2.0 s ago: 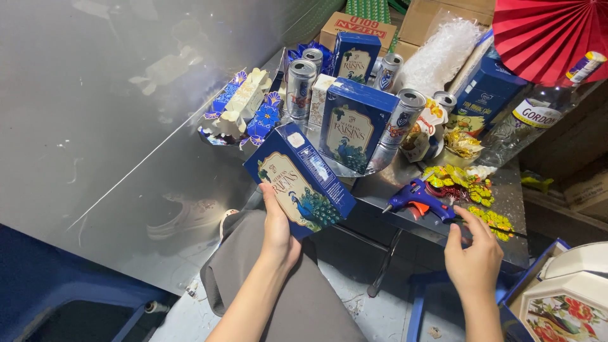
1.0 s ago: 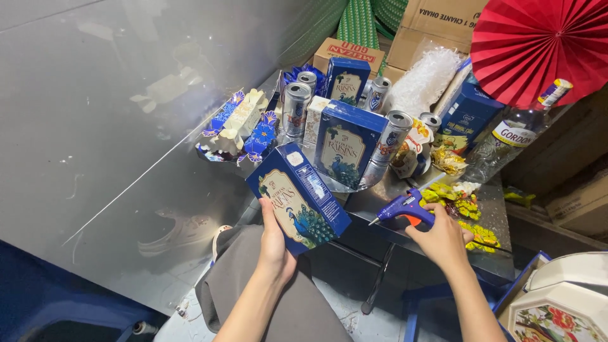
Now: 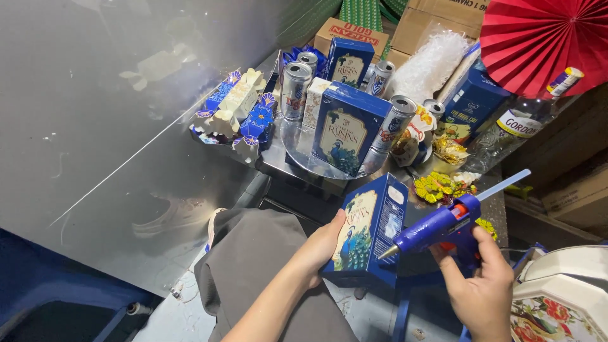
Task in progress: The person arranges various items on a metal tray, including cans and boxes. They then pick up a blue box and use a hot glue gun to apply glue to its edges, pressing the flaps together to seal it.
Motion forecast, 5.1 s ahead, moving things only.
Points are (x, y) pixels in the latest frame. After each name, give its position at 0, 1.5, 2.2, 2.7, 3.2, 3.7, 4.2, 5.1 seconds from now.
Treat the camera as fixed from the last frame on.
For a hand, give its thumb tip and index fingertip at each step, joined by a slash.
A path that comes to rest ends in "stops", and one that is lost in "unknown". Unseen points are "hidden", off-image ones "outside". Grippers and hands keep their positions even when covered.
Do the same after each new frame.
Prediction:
blue peacock raisins box: (368, 231) (357, 216) (339, 204) (332, 206) (334, 210) (330, 208) (327, 212) (329, 215)
blue hot glue gun: (447, 226) (444, 233) (436, 222) (399, 210) (394, 211) (372, 214) stops
left hand: (343, 209)/(364, 232) (331, 203)/(343, 214) (310, 196)/(329, 201) (305, 191)/(335, 207) (307, 192)/(337, 209) (302, 194)/(329, 192) (299, 196)/(321, 191) (301, 200)/(319, 195)
right hand: (438, 250)/(466, 226) (436, 251)/(458, 234) (421, 245)/(443, 236) (405, 223)/(409, 204) (403, 212)/(417, 189) (305, 262)/(332, 176) (318, 239)/(334, 212) (333, 239)/(341, 209)

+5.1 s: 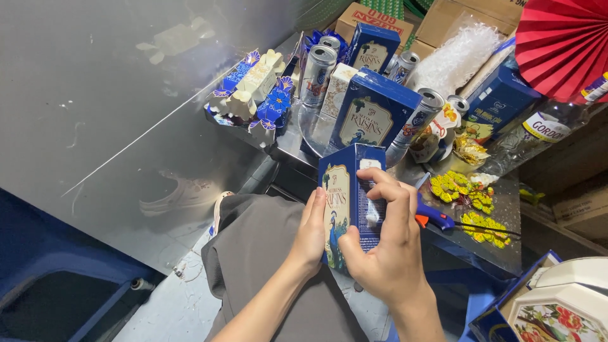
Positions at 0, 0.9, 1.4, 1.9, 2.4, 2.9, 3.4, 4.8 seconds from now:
blue peacock raisins box: (351, 206) (348, 205) (350, 206) (359, 216) (352, 207) stops
left hand: (320, 189)/(337, 185) (318, 190)/(327, 185) (319, 189)/(334, 188) (327, 189)/(343, 196) (319, 188)/(340, 188) (320, 188)/(339, 188) (319, 189)/(338, 188) (318, 189)/(331, 200)
right hand: (357, 231)/(369, 201) (355, 226)/(373, 215) (357, 227)/(377, 214) (383, 207)/(411, 229) (414, 215)/(423, 225) (423, 224)/(446, 248) (344, 225)/(375, 212) (359, 218)/(391, 221)

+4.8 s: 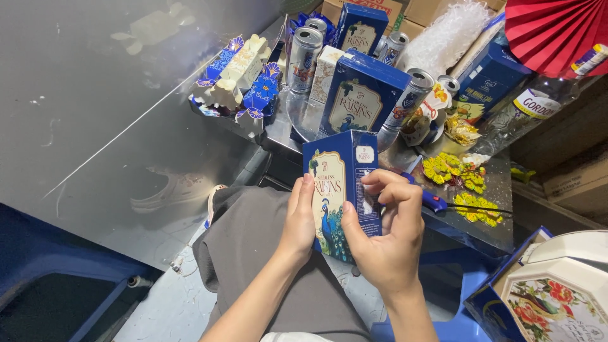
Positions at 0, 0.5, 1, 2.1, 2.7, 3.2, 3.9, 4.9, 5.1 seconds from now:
blue peacock raisins box: (342, 195) (340, 194) (341, 196) (341, 196) (340, 196) (340, 196) (339, 195) (333, 182) (334, 184)
left hand: (308, 177)/(322, 187) (307, 177)/(321, 187) (308, 177)/(321, 187) (308, 178)/(320, 188) (309, 177)/(322, 184) (308, 176)/(323, 179) (307, 176)/(322, 181) (304, 174)/(333, 178) (305, 175)/(334, 177)
right hand: (349, 204)/(381, 204) (350, 202)/(375, 216) (349, 204)/(382, 213) (350, 203)/(376, 217) (351, 203)/(374, 224) (349, 202)/(378, 215) (351, 200)/(376, 218) (402, 201)/(406, 198) (379, 214)/(384, 190)

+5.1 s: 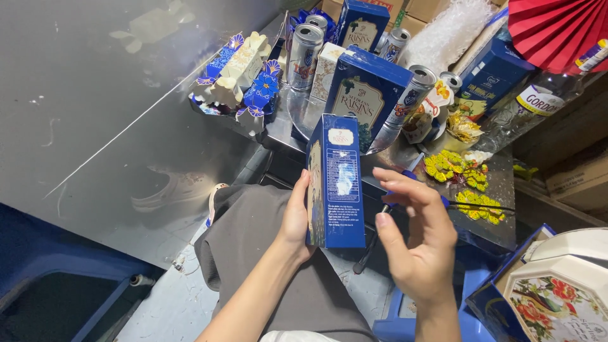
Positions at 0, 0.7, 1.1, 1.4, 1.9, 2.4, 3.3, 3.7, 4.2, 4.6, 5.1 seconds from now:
blue peacock raisins box: (336, 182) (338, 187) (339, 188) (339, 187) (342, 192) (344, 193) (358, 209) (355, 204) (352, 199) (337, 191) (337, 188)
left hand: (307, 173)/(336, 176) (310, 172)/(344, 175) (312, 175)/(345, 176) (311, 173)/(345, 175) (313, 176)/(344, 175) (313, 175)/(343, 172) (327, 181)/(339, 194) (325, 179)/(347, 182) (322, 177)/(347, 180) (302, 175)/(315, 185) (306, 183)/(304, 178)
right hand: (382, 212)/(386, 188) (334, 209)/(355, 203) (335, 215)/(354, 204) (336, 214)/(357, 194) (345, 220)/(364, 206) (348, 218)/(373, 200) (381, 204)/(401, 208) (386, 211)/(409, 219) (401, 205)/(428, 216) (354, 214)/(388, 203) (374, 204)/(402, 226)

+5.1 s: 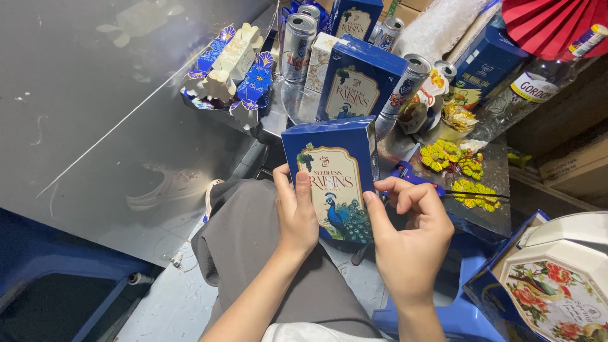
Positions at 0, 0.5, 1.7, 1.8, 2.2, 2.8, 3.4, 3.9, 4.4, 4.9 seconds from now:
blue peacock raisins box: (333, 180) (335, 179) (350, 181) (351, 181) (353, 183) (352, 186) (355, 187) (351, 187) (346, 195) (353, 208)
left hand: (303, 175)/(300, 171) (304, 174)/(301, 172) (322, 179)/(308, 174) (324, 179)/(309, 174) (327, 177)/(312, 174) (324, 176)/(308, 173) (327, 176)/(308, 174) (323, 177)/(310, 175) (318, 172)/(347, 179) (332, 178)/(355, 186)
right hand: (371, 194)/(400, 215) (377, 196)/(413, 206) (386, 189)/(416, 215) (387, 190)/(417, 214) (392, 190)/(423, 208) (388, 191)/(416, 210) (390, 191)/(415, 207) (389, 193)/(418, 214) (395, 202)/(420, 223) (370, 206)/(386, 178)

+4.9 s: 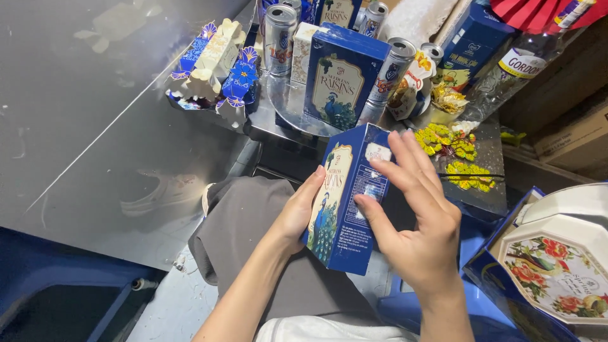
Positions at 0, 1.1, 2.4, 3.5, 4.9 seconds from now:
blue peacock raisins box: (346, 198) (361, 218) (355, 213) stops
left hand: (324, 169)/(348, 175) (342, 184)/(344, 197) (336, 179)/(341, 193) stops
right hand: (361, 194)/(374, 164) (378, 218)/(374, 197) (383, 197)/(369, 190) (395, 188)/(375, 192) (379, 195)/(371, 173)

